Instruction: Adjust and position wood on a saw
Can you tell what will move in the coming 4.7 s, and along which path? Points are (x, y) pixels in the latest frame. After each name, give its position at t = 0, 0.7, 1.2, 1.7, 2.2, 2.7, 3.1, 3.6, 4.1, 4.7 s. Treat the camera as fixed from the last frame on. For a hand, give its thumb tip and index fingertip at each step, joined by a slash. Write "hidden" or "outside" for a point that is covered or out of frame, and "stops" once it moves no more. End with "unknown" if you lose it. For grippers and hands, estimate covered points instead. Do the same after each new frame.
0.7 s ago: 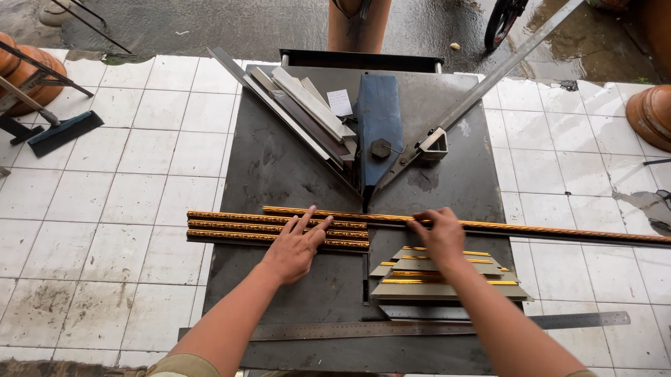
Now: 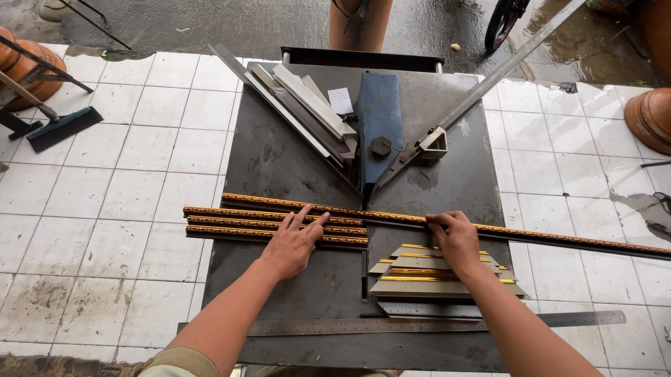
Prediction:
long gold and black molding strip: (446, 224) (430, 221) (432, 222) (428, 211) (427, 210) (446, 201) (525, 224) (546, 230) (514, 298) (389, 316)
left hand: (314, 244)/(315, 240) (319, 251)/(318, 238) (320, 247)/(328, 230) (320, 238)/(323, 224) (322, 236)/(322, 222) (324, 223)/(324, 211) (322, 243)/(323, 229) (371, 225)/(365, 207) (303, 237)/(283, 261) (389, 337)/(386, 315)
right hand: (431, 226)/(427, 217) (399, 221)/(395, 215) (400, 224)/(396, 214) (414, 219)/(414, 207) (413, 216)/(414, 205) (412, 203)/(414, 194) (412, 222)/(414, 213) (421, 232)/(410, 223) (419, 298)/(430, 271) (393, 336)/(395, 316)

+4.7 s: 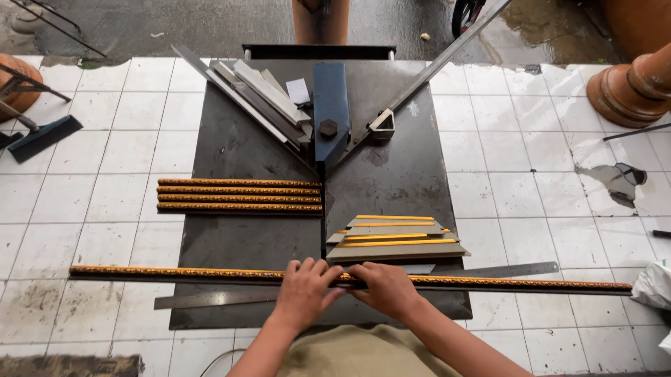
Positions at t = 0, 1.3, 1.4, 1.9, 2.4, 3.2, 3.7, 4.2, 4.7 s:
long gold and black molding strip: (351, 279) (310, 303) (311, 303) (309, 297) stops
short gold and black molding strip: (239, 183) (239, 183) (239, 183) (239, 183) (239, 183) (254, 158) (270, 142) (273, 144) (276, 128)
bunch of three short gold molding strips: (239, 200) (239, 200) (239, 200) (230, 203) (213, 232) (206, 190) stops
left hand: (343, 290)/(339, 271) (251, 281)/(254, 303) (261, 275)/(253, 299) (276, 219)/(264, 186) (272, 261)/(259, 228) (292, 202)/(282, 170) (294, 194)/(289, 162) (295, 197)/(291, 165) (291, 175)/(294, 152)
right hand: (348, 290)/(350, 273) (369, 283)/(383, 297) (357, 276)/(378, 287) (296, 223)/(291, 198) (291, 238)/(290, 221) (369, 192)/(378, 175) (363, 186)/(379, 171) (362, 187)/(378, 172) (365, 170)/(377, 158)

